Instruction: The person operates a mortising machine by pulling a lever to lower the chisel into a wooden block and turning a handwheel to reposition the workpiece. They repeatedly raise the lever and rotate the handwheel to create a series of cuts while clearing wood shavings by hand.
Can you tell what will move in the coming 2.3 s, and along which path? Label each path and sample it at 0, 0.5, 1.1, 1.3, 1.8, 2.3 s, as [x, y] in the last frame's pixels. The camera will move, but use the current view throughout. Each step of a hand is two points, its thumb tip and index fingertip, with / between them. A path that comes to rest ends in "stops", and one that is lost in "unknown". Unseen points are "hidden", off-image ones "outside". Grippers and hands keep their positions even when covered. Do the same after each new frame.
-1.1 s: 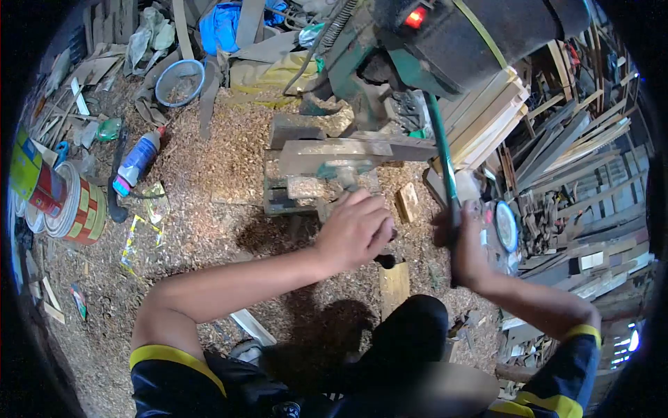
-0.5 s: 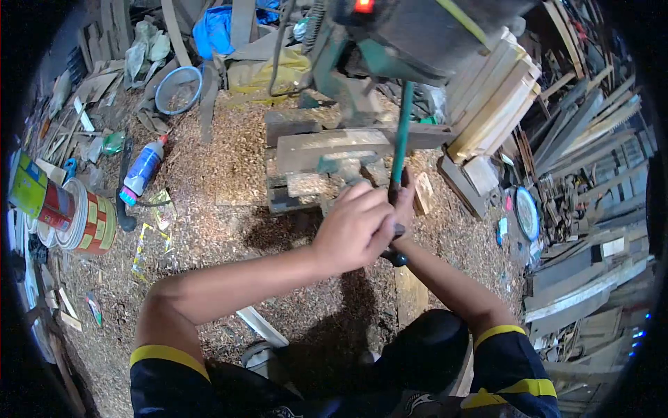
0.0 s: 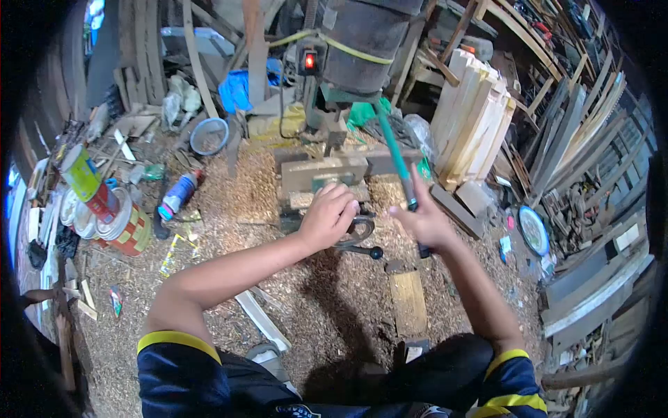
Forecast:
green lever with black grip: [401, 169] [461, 29] [429, 19] stops
left hand: [355, 202]/[349, 204] [310, 41]/[267, 40] [310, 34]/[268, 24] [323, 110]/[301, 99] [326, 237]/[324, 227] [332, 229]/[332, 222]
right hand: [395, 201]/[408, 167] [542, 18]/outside [380, 203]/[376, 192] [374, 215]/[372, 204] [347, 232]/[353, 219] [346, 228]/[351, 223]

